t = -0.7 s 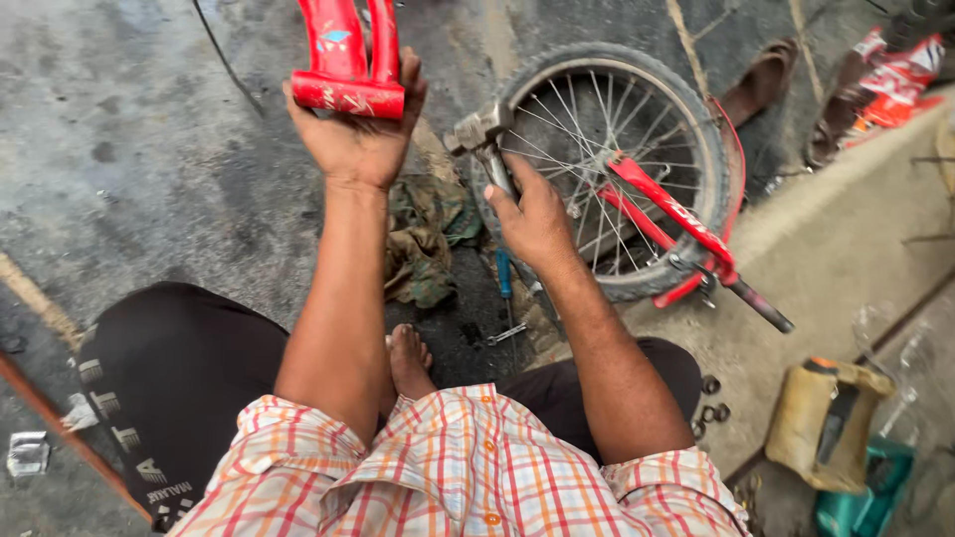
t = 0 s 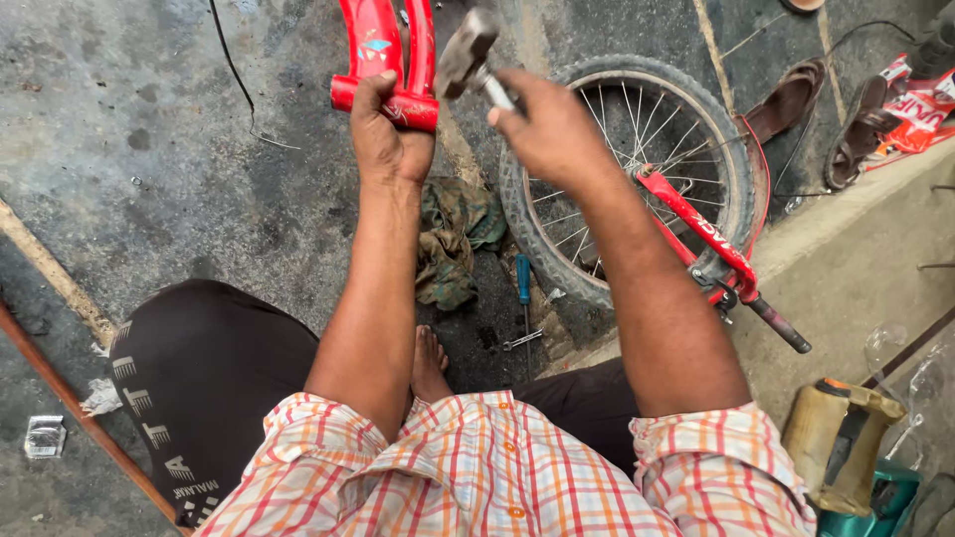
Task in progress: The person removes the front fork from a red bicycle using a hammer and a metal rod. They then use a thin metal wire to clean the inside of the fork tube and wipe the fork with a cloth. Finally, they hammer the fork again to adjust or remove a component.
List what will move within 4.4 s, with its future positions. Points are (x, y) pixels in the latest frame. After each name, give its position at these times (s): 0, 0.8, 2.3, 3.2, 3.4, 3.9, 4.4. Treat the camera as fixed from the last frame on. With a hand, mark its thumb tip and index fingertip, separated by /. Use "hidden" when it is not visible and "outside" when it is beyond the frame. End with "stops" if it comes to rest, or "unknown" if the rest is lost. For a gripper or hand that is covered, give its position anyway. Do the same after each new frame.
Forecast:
red bicycle frame: (379, 52) (378, 50) (391, 39) (410, 5) (414, 40) (312, 116) (313, 117)
metal hammer: (473, 63) (467, 79) (493, 233) (540, 258) (588, 255) (610, 238) (596, 226)
left hand: (386, 62)/(385, 24) (394, 67)/(393, 42) (414, 67)/(408, 47) (424, 58)/(442, 15) (465, 90)/(477, 81) (475, 170)/(478, 167) (476, 180)/(471, 194)
right hand: (490, 101)/(502, 54) (488, 136)/(493, 92) (481, 198)/(499, 172) (531, 288)/(545, 270) (564, 300)/(580, 277) (576, 290)/(592, 252) (566, 289)/(580, 271)

